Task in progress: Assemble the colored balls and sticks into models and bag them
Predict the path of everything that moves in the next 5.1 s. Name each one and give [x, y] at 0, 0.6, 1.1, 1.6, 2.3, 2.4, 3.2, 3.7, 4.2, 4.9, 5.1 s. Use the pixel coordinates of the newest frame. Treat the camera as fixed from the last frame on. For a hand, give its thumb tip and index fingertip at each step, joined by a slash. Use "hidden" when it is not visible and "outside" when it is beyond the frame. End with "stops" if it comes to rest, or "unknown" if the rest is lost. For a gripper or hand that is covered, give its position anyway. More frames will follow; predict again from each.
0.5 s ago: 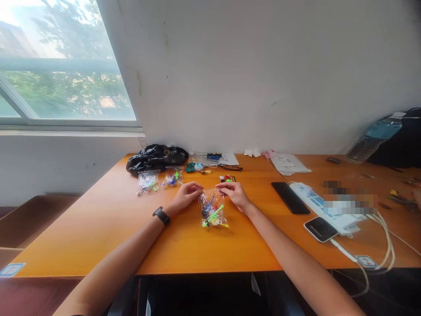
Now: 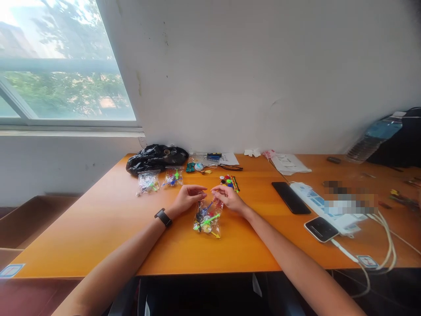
clear bag of assembled models: [208, 217] [212, 213] [210, 210] [211, 217] [199, 212] [196, 180] [171, 175] [159, 175] [155, 178] stops
red ball: [222, 178] [222, 178] [222, 178] [222, 178] [222, 178] [222, 178] [222, 178] [222, 178] [222, 178] [216, 188] [214, 191]
blue ball: [230, 185] [230, 185] [230, 185] [230, 185] [230, 185] [230, 185] [230, 185] [230, 185] [229, 186] [223, 195] [222, 198]
yellow ball: hidden hidden hidden hidden [223, 186] [223, 186] [223, 186] [223, 186] [223, 186] [219, 195] [208, 210]
green ball: [228, 182] [228, 182] [228, 182] [228, 182] [228, 182] [228, 182] [228, 182] [228, 182] [227, 182] [222, 188] [221, 191]
white ball: [223, 182] [223, 182] [223, 182] [223, 182] [223, 182] [223, 182] [223, 182] hidden hidden hidden [205, 198]
black ball: hidden hidden hidden hidden hidden hidden hidden [223, 182] [223, 182] [217, 190] [207, 204]
left hand: [209, 196]/[208, 192] [208, 193]/[202, 195] [206, 192]/[203, 193] [210, 197]/[207, 198] [203, 191]/[200, 195] [186, 172]/[186, 175] [198, 188]/[198, 188] [184, 185]/[179, 185] [200, 195]/[203, 191] [201, 193]/[204, 191] [202, 192]/[205, 190]
right hand: [211, 194]/[211, 194] [215, 192]/[216, 192] [216, 191]/[215, 192] [211, 196]/[214, 200] [211, 196]/[213, 201] [213, 192]/[212, 199] [210, 197]/[212, 201] [210, 198]/[214, 203] [217, 189]/[227, 172] [212, 193]/[213, 186] [200, 211]/[203, 192]

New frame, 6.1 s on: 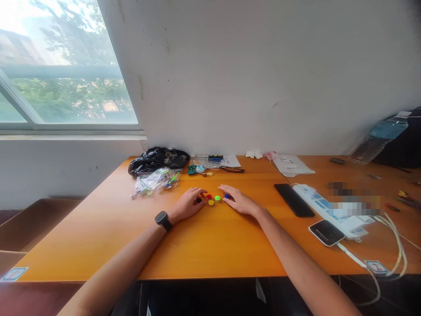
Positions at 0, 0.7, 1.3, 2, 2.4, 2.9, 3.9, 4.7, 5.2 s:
red ball: [209, 197] [204, 201] [203, 201] [202, 202] [208, 201] [215, 204] [215, 204] [215, 205] [217, 207]
yellow ball: [211, 203] [211, 203] [214, 206] [212, 189] stops
red stick: [229, 199] [235, 190] [231, 185] [226, 190] [225, 188] [217, 188] [210, 203] [212, 205] [214, 208]
left hand: [207, 201]/[209, 194] [210, 204]/[207, 204] [210, 211]/[217, 205] [201, 206]/[208, 198] [208, 204]/[211, 202] [200, 204]/[208, 191] [204, 199]/[207, 196] [207, 209]/[215, 198] [203, 208]/[214, 199]
right hand: [223, 199]/[217, 189] [234, 192]/[229, 191] [238, 184]/[234, 184] [225, 192]/[223, 193] [224, 189]/[225, 190] [222, 190]/[221, 194] [214, 203]/[216, 206] [216, 205]/[218, 205] [215, 206]/[218, 206]

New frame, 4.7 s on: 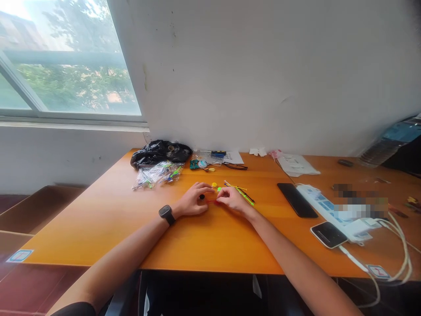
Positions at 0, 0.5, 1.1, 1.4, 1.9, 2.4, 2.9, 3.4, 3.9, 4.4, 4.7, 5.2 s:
red ball: [216, 201] [219, 203] [218, 202] [218, 202] [218, 202] [218, 202] [218, 202] [218, 202] [219, 193] [219, 188] stops
blue ball: [231, 191] [231, 191] [231, 191] [231, 191] [226, 190] [211, 190] [206, 190] [202, 200] [206, 200] [210, 200] [219, 207] [219, 207]
green ball: [219, 189] [219, 189] [219, 189] [219, 189] [219, 189] [205, 190] [203, 189] [200, 202] hidden hidden hidden hidden
black ball: [201, 197] [201, 197] [198, 190] [197, 189] [197, 187] hidden hidden hidden [193, 186] stops
red stick: [213, 201] [215, 204] [218, 203] [218, 203] [218, 203] [218, 203] [218, 203] [218, 203] [222, 192] [219, 187] stops
blue stick: hidden hidden hidden hidden hidden [236, 190] [229, 186] [228, 186] [228, 185] [228, 179] [221, 183] [214, 192]
left hand: [208, 204]/[217, 193] [204, 203]/[216, 195] [201, 191]/[206, 189] [200, 190]/[205, 187] [200, 189]/[204, 188] [203, 193]/[211, 186] [206, 194]/[207, 191] [203, 202]/[206, 204] [214, 204]/[224, 199] [212, 203]/[210, 201] [217, 209]/[221, 204] [212, 195]/[215, 193]
right hand: [217, 200]/[219, 201] [216, 202]/[219, 202] [223, 186]/[225, 196] [233, 182]/[234, 189] [228, 189]/[226, 191] [239, 173]/[233, 180] [234, 191]/[233, 192] [233, 191]/[232, 192] [232, 190]/[231, 192] [230, 182]/[231, 184] [223, 186]/[221, 184] [218, 193]/[217, 199]

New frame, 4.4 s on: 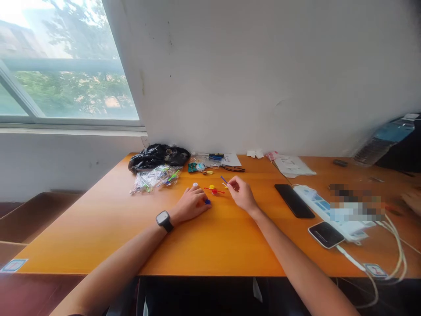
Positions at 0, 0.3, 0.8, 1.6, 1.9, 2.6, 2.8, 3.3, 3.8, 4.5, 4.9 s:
blue ball: [207, 202] [216, 209] [216, 209] [216, 209] [214, 208] [214, 204] stops
blue stick: [225, 181] [218, 185] [211, 195] [212, 203] [210, 206] [212, 203] stops
left hand: [210, 205]/[208, 204] [215, 212]/[219, 206] [210, 198]/[212, 195] [210, 205]/[207, 207] [204, 208]/[202, 210] [212, 207]/[215, 202] [212, 206]/[216, 204] [211, 206]/[216, 201] [213, 207]/[213, 203] [212, 206]/[212, 194] [199, 187]/[199, 187]
right hand: [227, 184]/[228, 186] [220, 188]/[219, 186] [215, 195]/[215, 201] [215, 201]/[214, 199] [214, 207]/[218, 207] [214, 202]/[218, 203] [214, 202]/[217, 202] [214, 197]/[216, 199] [215, 198]/[216, 199] [221, 185]/[219, 192] [223, 181]/[220, 194]

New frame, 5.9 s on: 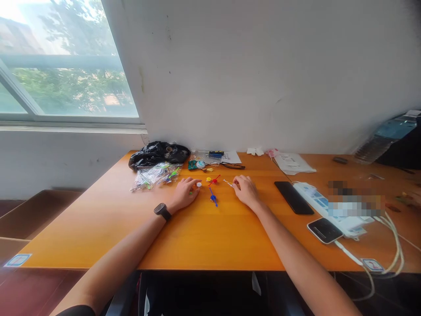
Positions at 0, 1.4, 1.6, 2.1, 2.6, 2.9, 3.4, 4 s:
yellow ball: [209, 179] [209, 179] [209, 179] [204, 181] [198, 185] [195, 185] [205, 193] [211, 196]
yellow stick: hidden [218, 181] [221, 178] [213, 184] [213, 193] [220, 195] [218, 184] [207, 196]
left hand: [198, 189]/[201, 184] [202, 189]/[199, 190] [198, 189]/[199, 189] [192, 188]/[199, 185] [198, 189]/[202, 187] [195, 191]/[198, 184] [204, 197]/[207, 195] [209, 199]/[210, 189]
right hand: [234, 183]/[233, 185] [225, 182]/[221, 184] [227, 181]/[222, 182] [221, 187]/[213, 188] [225, 188]/[220, 193] [227, 187]/[222, 190] [228, 184]/[223, 185] [218, 194]/[217, 194]

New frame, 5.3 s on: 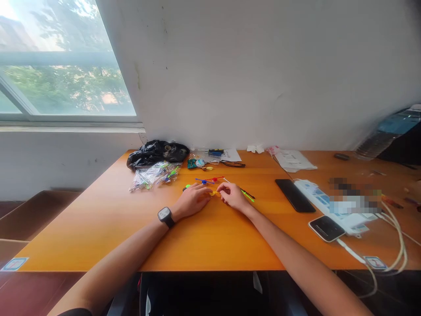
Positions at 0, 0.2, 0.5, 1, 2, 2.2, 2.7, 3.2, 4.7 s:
white ball: hidden hidden hidden hidden hidden hidden hidden [192, 180] [210, 201]
yellow stick: [214, 193] [214, 194] [213, 194] [203, 193] [210, 193] stops
left hand: [209, 198]/[214, 195] [208, 198]/[211, 198] [209, 199]/[211, 197] [210, 198]/[211, 197] [192, 185]/[192, 184] [192, 185]/[190, 185] [196, 184]/[191, 186] [195, 178]/[191, 187] [209, 203]/[214, 195]
right hand: [220, 193]/[218, 193] [220, 192]/[218, 193] [220, 191]/[217, 191] [219, 190]/[217, 191] [241, 169]/[240, 177] [233, 181]/[236, 184] [231, 184]/[229, 186] [232, 180]/[231, 182] [231, 178]/[228, 176]

